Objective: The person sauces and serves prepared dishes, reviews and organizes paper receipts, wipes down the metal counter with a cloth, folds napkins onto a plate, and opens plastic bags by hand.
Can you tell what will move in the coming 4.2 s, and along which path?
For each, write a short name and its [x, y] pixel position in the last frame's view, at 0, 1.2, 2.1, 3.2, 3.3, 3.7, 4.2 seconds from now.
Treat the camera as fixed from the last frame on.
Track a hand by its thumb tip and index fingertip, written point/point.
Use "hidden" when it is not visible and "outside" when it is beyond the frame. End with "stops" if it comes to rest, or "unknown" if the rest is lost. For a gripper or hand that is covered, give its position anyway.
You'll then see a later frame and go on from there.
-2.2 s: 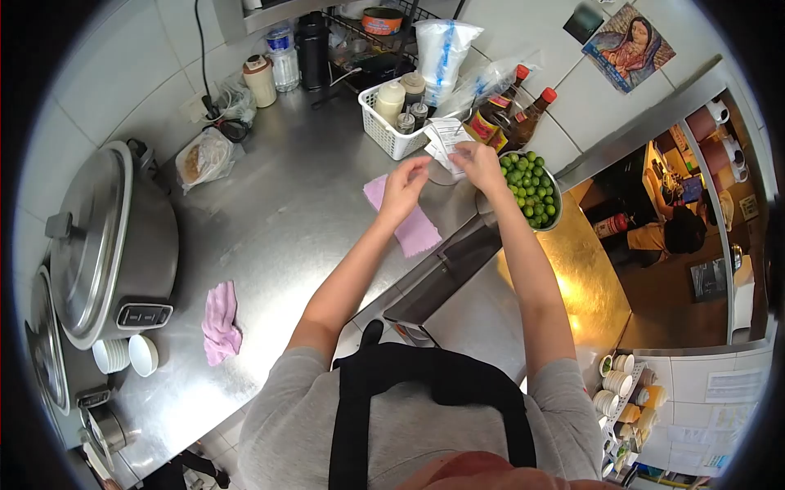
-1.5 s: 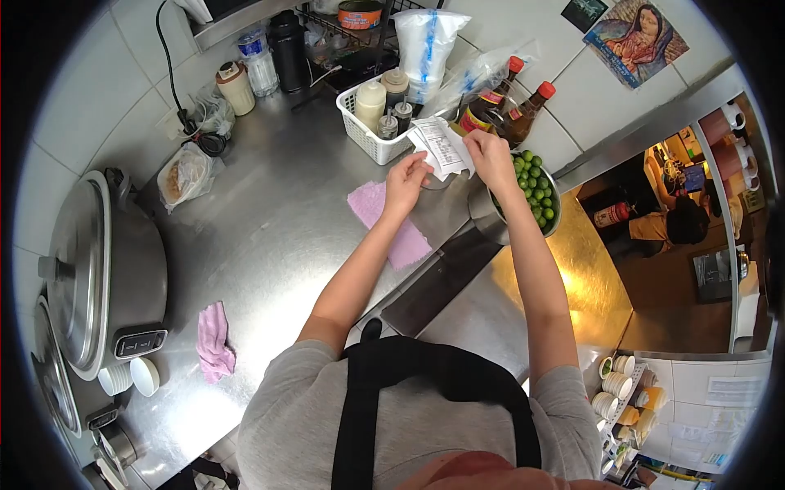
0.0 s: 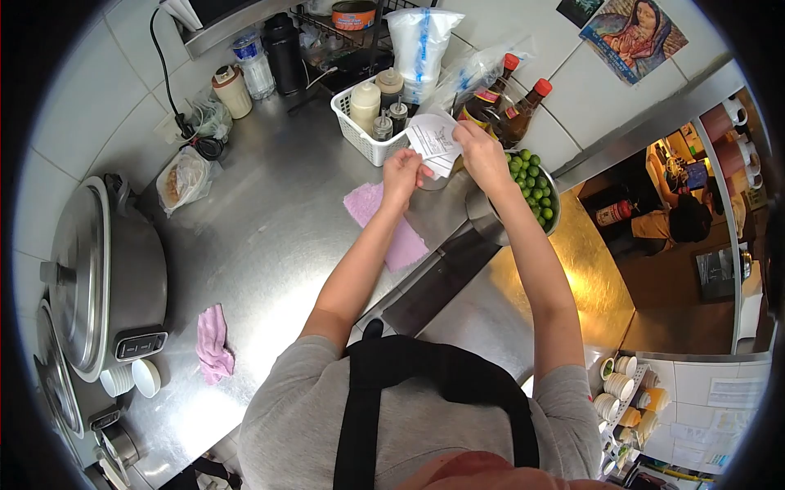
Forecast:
left hand: [421, 151]/[424, 155] [420, 131]/[408, 113] [422, 149]/[406, 126] [380, 219]/[369, 196] [396, 226]/[386, 204] [410, 227]/[400, 208] [450, 179]/[440, 156]
right hand: [467, 141]/[458, 130] [467, 140]/[460, 134] [464, 146]/[455, 134] [749, 240]/[758, 238] [752, 245]/[757, 232] [752, 231]/[758, 224] [558, 202]/[565, 174]

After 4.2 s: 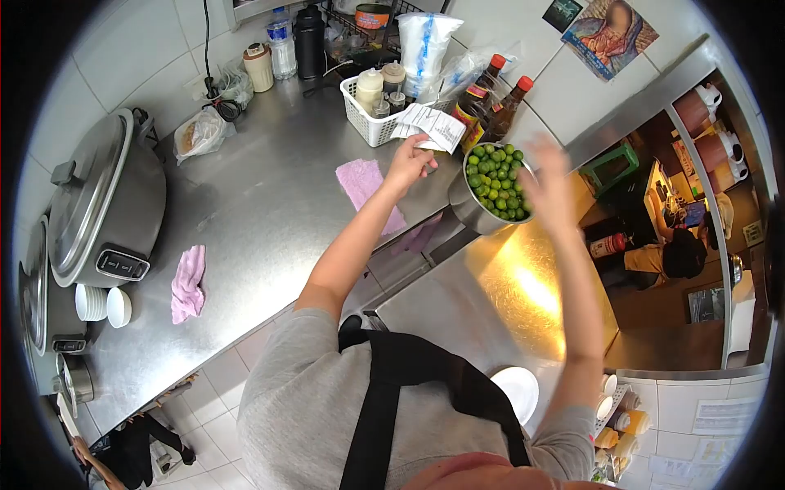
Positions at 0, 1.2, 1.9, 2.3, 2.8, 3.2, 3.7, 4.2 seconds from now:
bunch of white paper receipts: [429, 126] [420, 129] [421, 128] [421, 129] [424, 127] [427, 127] [449, 150] [449, 150]
left hand: [432, 154]/[427, 136] [416, 147]/[411, 138] [416, 147]/[411, 137] [416, 148]/[412, 138] [413, 143]/[404, 130] [413, 145]/[403, 135] [477, 265]/[472, 243] [477, 383]/[476, 364]
right hand: [526, 171]/[531, 143] [443, 136]/[439, 118] [443, 138]/[440, 118] [443, 138]/[442, 117] [476, 226]/[482, 225] [537, 427]/[551, 417] outside [720, 386]/[726, 379]

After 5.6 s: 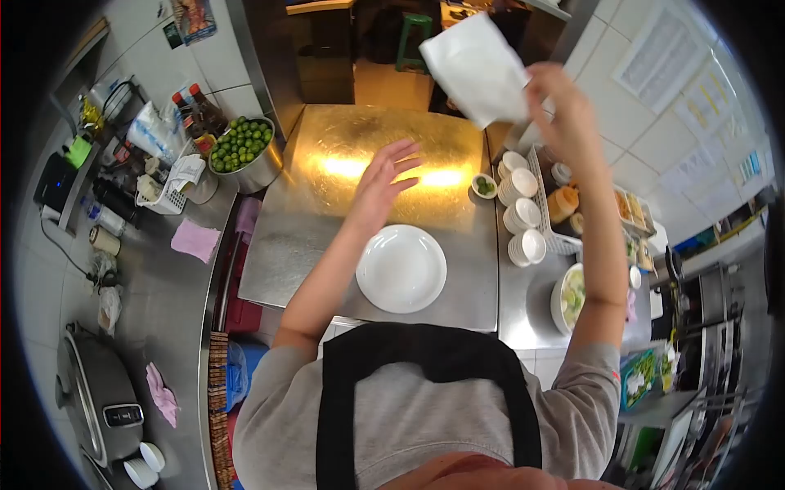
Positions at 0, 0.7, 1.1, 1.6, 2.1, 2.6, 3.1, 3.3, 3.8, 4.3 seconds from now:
white paper napkin: [476, 71] [440, 296] [452, 298] [464, 283] [452, 252] [351, 289] [333, 285] [338, 310] [398, 272] [400, 284]
left hand: [394, 167]/[404, 146] [416, 242]/[459, 263] [422, 249]/[461, 275] [447, 284]/[452, 272] [333, 270]/[327, 253] [252, 283]/[245, 270] [368, 312]/[370, 306] [340, 302]/[348, 299] [381, 278]/[384, 269] [371, 273]/[381, 270]
right hand: [533, 97]/[535, 88] [461, 275]/[466, 254] [463, 273]/[465, 269] [487, 269]/[492, 253] [455, 263]/[457, 251] [365, 269]/[367, 261] [345, 297]/[356, 289] [338, 293]/[344, 283] [413, 261]/[410, 250] [426, 264]/[418, 265]

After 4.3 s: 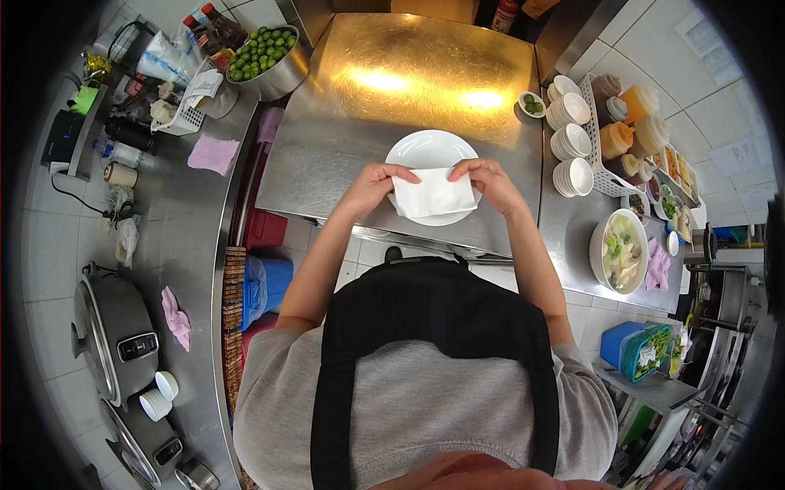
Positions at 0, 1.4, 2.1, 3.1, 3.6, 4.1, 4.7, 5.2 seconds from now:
white paper napkin: [433, 194] [435, 177] [435, 177] [435, 177] [435, 177] [439, 159] [441, 147] [441, 147]
round white plate: [433, 176] [433, 176] [433, 176] [433, 176] [434, 177] [438, 159] [436, 146] [436, 146]
crumpled pink cloth: [175, 318] [175, 318] [245, 268] [475, 109] [526, 169] [541, 277] [560, 239] [526, 212]
left hand: [401, 179]/[413, 176] [222, 155]/[206, 147] [226, 266]/[237, 275] [350, 192]/[366, 186] [382, 176]/[382, 155] [393, 157]/[388, 129] [492, 198]/[495, 164] [525, 240]/[533, 227]
right hand: [464, 174]/[456, 175] [341, 143]/[337, 130] [282, 256]/[274, 244] [451, 114]/[462, 93] [513, 163]/[542, 156] [543, 289]/[553, 271] [556, 237]/[564, 216] [646, 141]/[648, 133]

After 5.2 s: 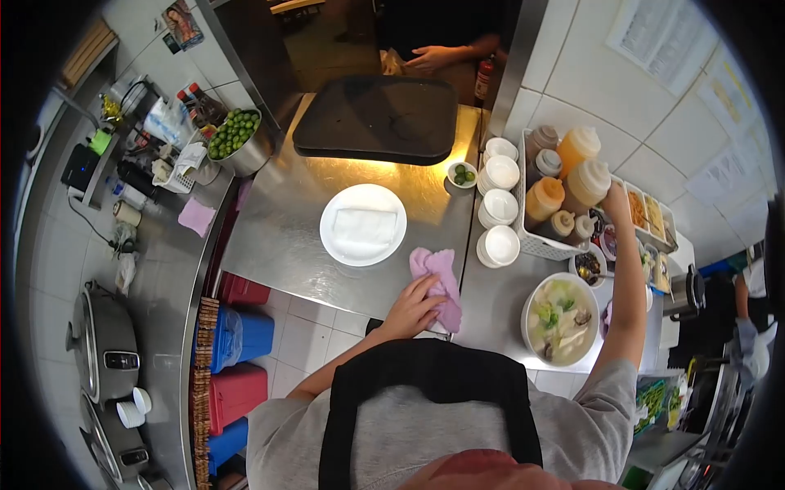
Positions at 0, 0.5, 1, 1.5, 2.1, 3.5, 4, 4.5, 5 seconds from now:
white paper napkin: [364, 227] [364, 227] [364, 227] [364, 227] [364, 227] [364, 227] [364, 227] [364, 225] [408, 259]
round white plate: [363, 224] [363, 224] [363, 224] [363, 224] [363, 224] [363, 224] [363, 224] [366, 225] [409, 259]
crumpled pink cloth: [437, 285] [432, 282] [433, 281] [431, 284] [439, 285] [626, 366] [384, 314] [281, 230] [278, 233]
left hand: [438, 313]/[445, 300] [434, 311]/[440, 298] [434, 312]/[438, 298] [433, 311]/[437, 298] [425, 318]/[435, 298] [329, 231]/[323, 211] [365, 309]/[376, 268] [293, 230]/[289, 199] [369, 243]/[374, 229]

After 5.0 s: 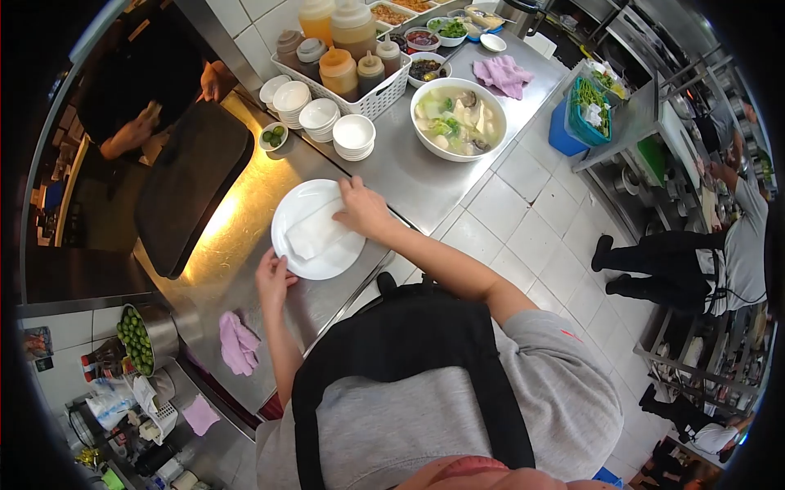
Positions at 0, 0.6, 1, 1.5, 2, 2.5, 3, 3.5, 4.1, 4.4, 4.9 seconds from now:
white paper napkin: [318, 229] [357, 213] [357, 213] [357, 213] hidden hidden hidden hidden hidden hidden hidden
round white plate: [319, 229] [358, 213] [358, 213] [358, 213] hidden hidden hidden [486, 119] [490, 104] stops
crumpled pink cloth: [502, 75] [502, 75] [502, 75] [502, 75] [502, 75] [502, 75] [502, 75] [498, 75] [523, 68] [534, 69] [534, 69]
large white bowl of soup: [457, 119] [457, 119] [458, 118] [437, 153] [361, 212] [377, 210] [459, 156] [490, 109] [496, 94] stops
small white sauce dish: [493, 43] [493, 43] [493, 43] [493, 43] [493, 43] [493, 43] [493, 43] [493, 43] [493, 43] [490, 41] [397, 82]
left hand: [285, 259]/[275, 248] [348, 210]/[326, 188] [450, 160]/[417, 113] [428, 207]/[381, 146] [355, 272]/[311, 213] [376, 266]/[333, 217] [458, 210]/[408, 160] [493, 155]/[447, 113] [502, 138]/[448, 98] [486, 156]/[430, 119] [393, 242]/[326, 234]
right hand: [338, 217]/[344, 186] [499, 166]/[501, 160] [499, 148]/[483, 91] [486, 186]/[464, 116] unknown

